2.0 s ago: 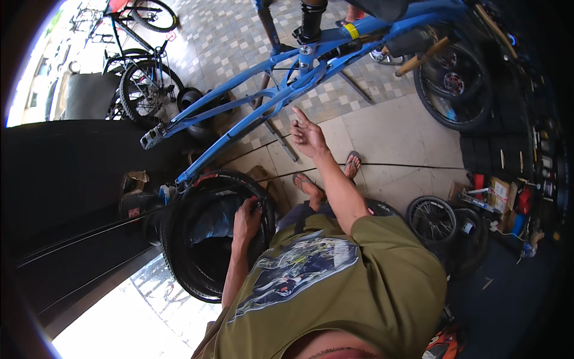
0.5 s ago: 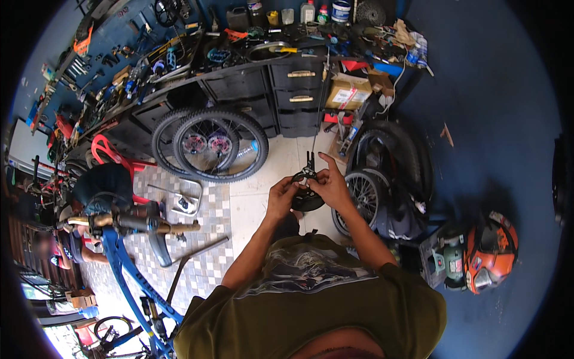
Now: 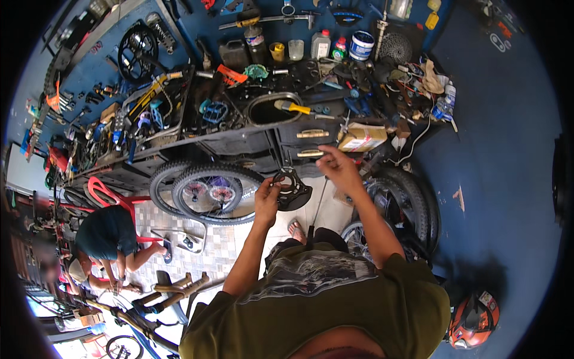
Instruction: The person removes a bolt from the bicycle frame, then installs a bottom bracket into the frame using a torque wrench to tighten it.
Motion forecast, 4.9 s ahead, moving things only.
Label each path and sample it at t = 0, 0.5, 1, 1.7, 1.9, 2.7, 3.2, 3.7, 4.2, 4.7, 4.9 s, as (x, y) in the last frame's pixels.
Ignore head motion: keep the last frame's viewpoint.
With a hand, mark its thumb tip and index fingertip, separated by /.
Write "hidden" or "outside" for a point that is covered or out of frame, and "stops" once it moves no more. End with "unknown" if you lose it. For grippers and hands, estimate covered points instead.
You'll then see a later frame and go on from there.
black chain guide with bash guard: (291, 191) (272, 149) (274, 138) (259, 145) (258, 148) (255, 150) (256, 149) (258, 147) (259, 148) (255, 153) (254, 154)
black bottom bracket cup: hidden hidden (295, 87) (282, 42) (277, 42) (272, 46) (269, 45) (272, 43) (274, 38) (297, 62) (302, 68)
left hand: (279, 183)/(283, 178) (261, 146)/(262, 144) (261, 137)/(262, 135) (244, 143)/(246, 140) (244, 147)/(246, 144) (241, 149)/(244, 146) (242, 147)/(244, 145) (244, 145)/(247, 143) (245, 145)/(247, 142) (240, 151)/(243, 148) (240, 154)/(242, 151)
right hand: (318, 165)/(320, 148) (306, 79)/(305, 79) (301, 92)/(289, 85) (295, 38)/(276, 38) (290, 36)/(269, 42) (286, 39)/(263, 45) (278, 52)/(269, 35) (278, 51)/(275, 30) (272, 52)/(279, 13) (296, 86)/(295, 70) (271, 91)/(280, 83)

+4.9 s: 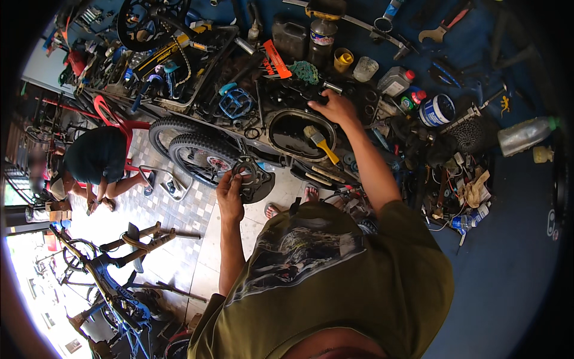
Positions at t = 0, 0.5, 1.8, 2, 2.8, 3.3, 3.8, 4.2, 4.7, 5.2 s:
black bottom bracket cup: hidden (310, 85) (306, 84) (307, 85) (331, 69) (333, 70) (335, 71) (331, 71) stops
right hand: (310, 105)/(326, 97) (312, 89)/(312, 77) (306, 106)/(335, 56) (306, 107)/(331, 58) (355, 73)/(333, 56) (361, 69)/(322, 62) (363, 71)/(318, 61) (359, 71)/(319, 59) (358, 71)/(319, 59) (353, 73)/(318, 61)

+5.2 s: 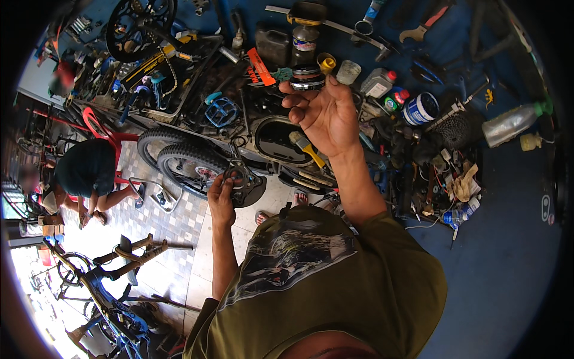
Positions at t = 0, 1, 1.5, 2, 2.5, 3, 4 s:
black chain guide with bash guard: (244, 185) (194, 202) (184, 223) (200, 246) (216, 277) (201, 327) outside
black bottom bracket cup: (308, 79) (192, 201) (182, 220) (200, 244) (217, 275) (198, 331) outside
left hand: (229, 178)/(234, 174) (185, 203)/(185, 195) (179, 227)/(175, 214) (197, 252)/(192, 242) (212, 281)/(208, 271) (203, 336)/(195, 321) outside
right hand: (332, 77)/(298, 67) (201, 209)/(186, 191) (192, 227)/(176, 213) (216, 250)/(196, 239) (230, 277)/(210, 270) (211, 329)/(192, 332) outside

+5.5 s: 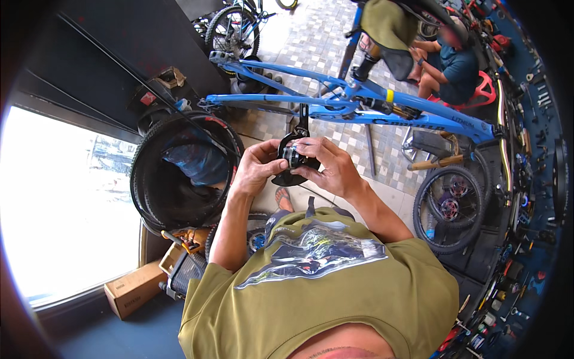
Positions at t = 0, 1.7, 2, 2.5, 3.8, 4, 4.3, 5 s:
black chain guide with bash guard: (294, 157) (314, 140) (319, 141) (319, 145) (318, 138) (321, 135) (321, 131) (320, 119)
black bottom bracket cup: (293, 157) (340, 136) (344, 131) (345, 135) (343, 131) (346, 131) (347, 133) (318, 129)
left hand: (286, 165)/(288, 144) (308, 141)/(311, 131) (309, 142)/(311, 133) (309, 140)/(311, 138) (310, 135)/(313, 130) (313, 134)/(315, 128) (314, 129)/(316, 123) (313, 120)/(314, 115)
right hand: (298, 172)/(298, 149) (340, 137)/(342, 139) (345, 134)/(347, 134) (344, 138)/(348, 137) (341, 132)/(347, 134) (344, 133)/(349, 134) (344, 135)/(351, 135) (312, 130)/(324, 131)

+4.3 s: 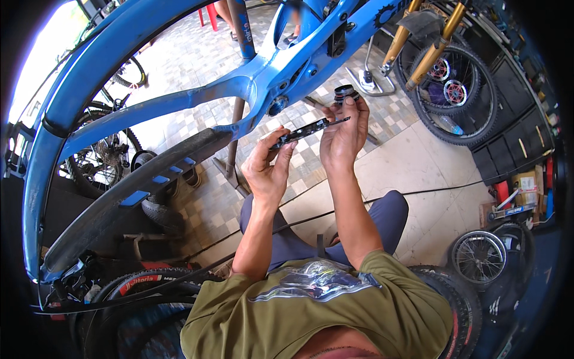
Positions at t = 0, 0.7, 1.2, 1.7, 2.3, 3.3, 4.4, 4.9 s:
black chain guide with bash guard: (303, 133) (284, 114) (279, 114) stops
black bottom bracket cup: (345, 94) (304, 124) (299, 122) (299, 123) (300, 123) (292, 116) (285, 115) (284, 115)
left hand: (291, 143)/(283, 131) (274, 125)/(266, 119) (273, 125)/(264, 121) (274, 125)/(263, 120) (272, 123)/(263, 118) (273, 125)/(275, 122) (271, 130)/(272, 122) (271, 130)/(272, 122)
right hand: (349, 99)/(352, 93) (295, 142)/(325, 113) (291, 140)/(316, 108) (291, 142)/(317, 109) (293, 141)/(318, 109) (285, 136)/(308, 104) (285, 129)/(294, 103) (284, 130)/(293, 102)

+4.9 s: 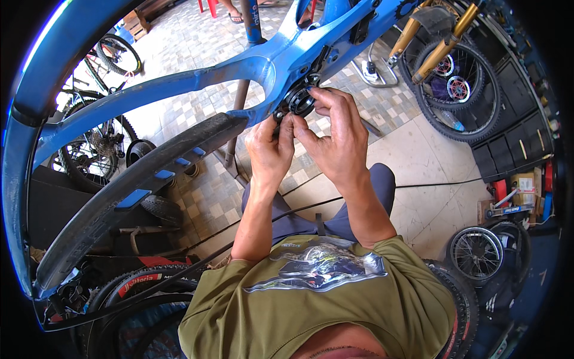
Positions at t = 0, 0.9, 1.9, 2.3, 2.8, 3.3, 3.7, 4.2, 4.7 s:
black bottom bracket cup: (301, 102) (315, 115) (306, 102) (301, 102) (301, 103) (301, 103) (303, 99) (301, 104) (297, 100)
right hand: (299, 118)/(313, 88) (294, 116)/(316, 94) (298, 121)/(321, 88) (293, 117)/(317, 88) (297, 117)/(314, 90) (298, 117)/(314, 89) (295, 107)/(318, 102) (296, 114)/(315, 93) (300, 101)/(319, 96)

